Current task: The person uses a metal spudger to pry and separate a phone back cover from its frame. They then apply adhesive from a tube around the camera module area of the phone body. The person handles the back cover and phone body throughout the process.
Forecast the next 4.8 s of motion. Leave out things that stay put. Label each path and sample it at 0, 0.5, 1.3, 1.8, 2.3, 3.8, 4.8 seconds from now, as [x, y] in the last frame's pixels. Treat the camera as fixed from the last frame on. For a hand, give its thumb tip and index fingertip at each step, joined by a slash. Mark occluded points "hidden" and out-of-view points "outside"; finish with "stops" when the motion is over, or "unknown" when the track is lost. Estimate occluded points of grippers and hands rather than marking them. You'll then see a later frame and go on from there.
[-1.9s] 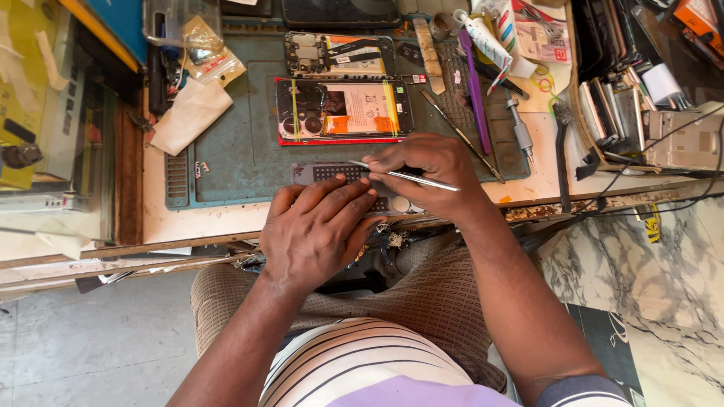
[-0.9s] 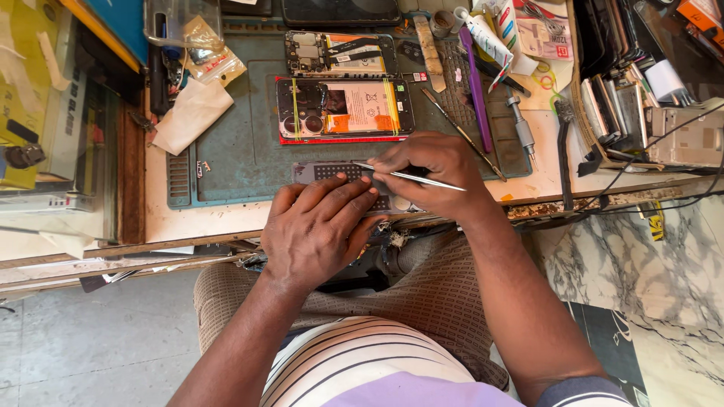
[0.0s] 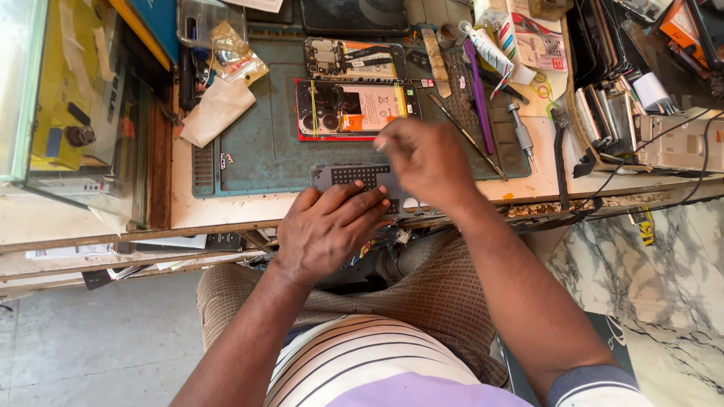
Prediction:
silver metal tweezers: [422, 182] [471, 214] [421, 141] [524, 189] [378, 148] [361, 153] [349, 146]
right hand: [383, 144]/[385, 147] [453, 205]/[452, 209] [400, 141]/[403, 143] [483, 178]/[466, 198] [362, 162]/[372, 154] [345, 159]/[355, 154] [345, 147]/[348, 147]

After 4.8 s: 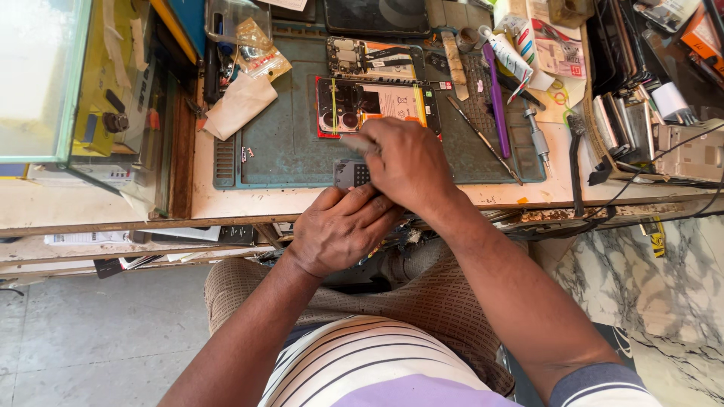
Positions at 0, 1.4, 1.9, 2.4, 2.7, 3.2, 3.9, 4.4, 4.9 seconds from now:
grey phone back cover: [379, 184] [379, 184] [379, 184] [379, 184] [379, 184] [379, 184] [412, 239] [426, 256] [426, 263]
silver metal tweezers: [370, 146] [355, 147] [423, 170] [495, 194] [466, 222] [460, 229] hidden hidden [514, 233]
left hand: [387, 223]/[399, 206] [385, 221]/[400, 204] [386, 223]/[404, 199] [388, 223]/[402, 199] [396, 222]/[397, 205] [400, 224]/[398, 205] [421, 238]/[418, 226] [433, 262]/[424, 262] [433, 266]/[422, 265]
right hand: [366, 147]/[369, 147] [340, 150]/[346, 150] [389, 94]/[393, 111] [464, 203]/[464, 182] [451, 226]/[452, 204] [440, 220]/[439, 213] [484, 228]/[487, 202] [472, 219]/[460, 230] [464, 215]/[464, 211]

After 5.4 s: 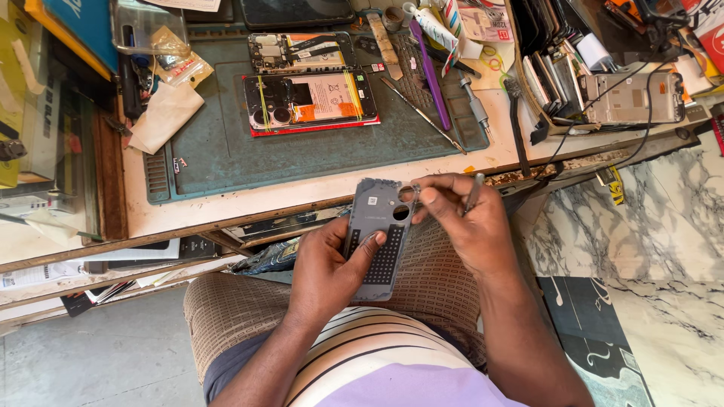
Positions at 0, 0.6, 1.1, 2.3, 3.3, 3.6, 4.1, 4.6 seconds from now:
grey phone back cover: [377, 240] [374, 234] [330, 163] [311, 163] stops
silver metal tweezers: [471, 198] [464, 197] [446, 164] [425, 194] [426, 195] [466, 180] [442, 222] [456, 190]
left hand: [381, 238]/[373, 246] [375, 231]/[363, 228] [335, 160]/[323, 139] [355, 190]/[355, 164] [356, 190]/[356, 165] [357, 189]/[355, 165] [377, 224]/[377, 201] [381, 262]/[351, 246]
right hand: [425, 195]/[416, 187] [425, 192]/[411, 187] [436, 158]/[419, 151] [399, 186]/[399, 177] [399, 182]/[404, 176] [435, 165]/[442, 160] [408, 227]/[407, 216] [422, 189]/[425, 177]

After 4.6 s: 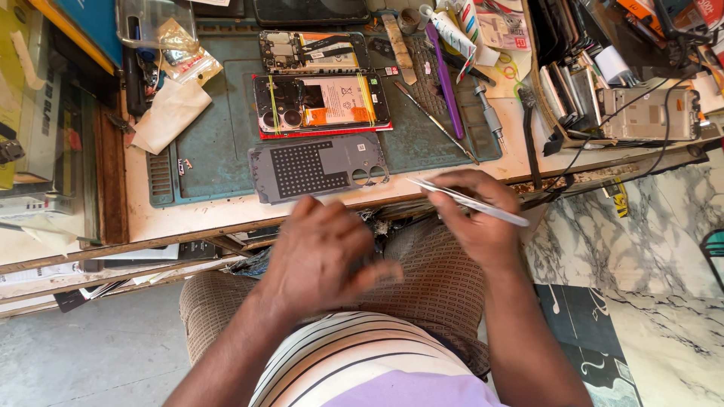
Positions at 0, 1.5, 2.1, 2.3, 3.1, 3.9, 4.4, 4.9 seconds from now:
grey phone back cover: [319, 167] [319, 167] [319, 167] [319, 167] [319, 167] [319, 167] [319, 167] [334, 171]
silver metal tweezers: [469, 202] [434, 185] [430, 180] [421, 174] [420, 172] [424, 174] [426, 165] [450, 115]
left hand: [388, 273]/[357, 254] [371, 208]/[358, 167] [371, 209]/[360, 166] [373, 209]/[361, 168] [372, 209]/[360, 168] [373, 210]/[361, 168] [371, 210]/[363, 169] [324, 215]/[304, 170]
right hand: [433, 199]/[438, 186] [401, 173]/[404, 165] [397, 163]/[401, 156] [400, 162]/[403, 154] [397, 159]/[402, 150] [394, 158]/[400, 151] [399, 156]/[404, 147] [436, 124]/[460, 106]

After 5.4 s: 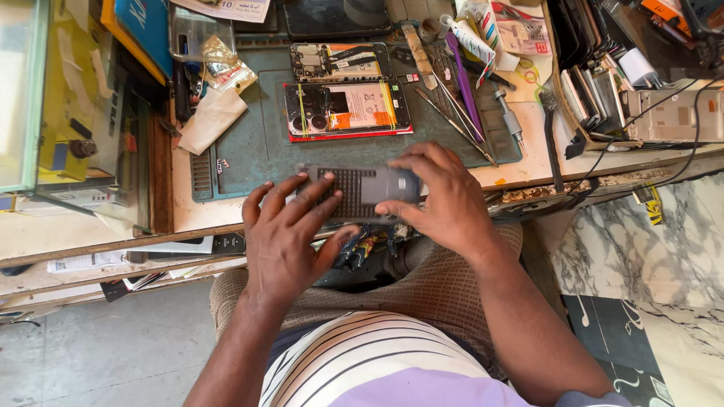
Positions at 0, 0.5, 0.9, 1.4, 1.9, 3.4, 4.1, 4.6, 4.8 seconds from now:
grey phone back cover: [359, 193] [381, 203] [388, 202] [398, 215] [405, 228] [382, 199] [366, 168] stops
left hand: [351, 227]/[337, 190] [359, 180]/[350, 182] [286, 163]/[302, 194] [345, 173]/[350, 180] [350, 233]/[347, 249] [313, 234]/[321, 231] [333, 203]/[318, 181] [331, 201]/[312, 179] [329, 200]/[311, 180]
right hand: [379, 209]/[396, 165] [412, 199]/[422, 187] [438, 202]/[441, 193] [445, 210]/[448, 202] [453, 218]/[451, 206] [416, 186]/[424, 164] [384, 144]/[401, 119] [374, 148]/[381, 97] [379, 148]/[382, 93]

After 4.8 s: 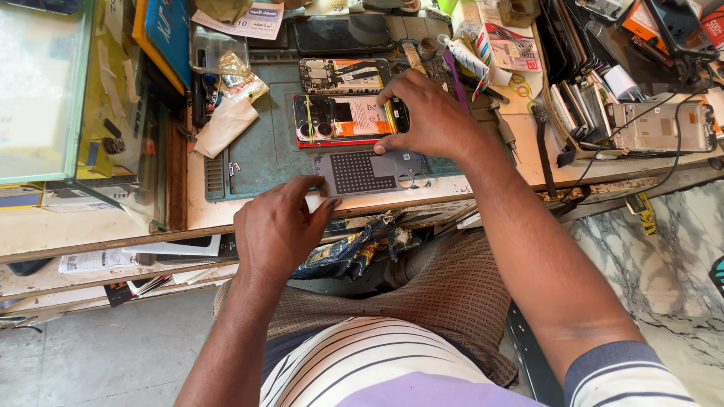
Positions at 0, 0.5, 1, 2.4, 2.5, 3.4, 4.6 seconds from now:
grey phone back cover: [372, 173] [372, 173] [372, 173] [412, 234] [414, 236] [400, 257] [388, 274]
left hand: [336, 204]/[319, 185] [333, 203]/[311, 172] [335, 201]/[318, 189] [364, 243]/[371, 225] [378, 251]/[387, 236] [389, 235]/[391, 230] [385, 216]/[380, 228]
right hand: [383, 155]/[385, 103] [381, 154]/[384, 98] [381, 156]/[384, 98] [394, 254]/[412, 211] [384, 247]/[398, 216] [403, 236]/[411, 228] [402, 249]/[408, 253]

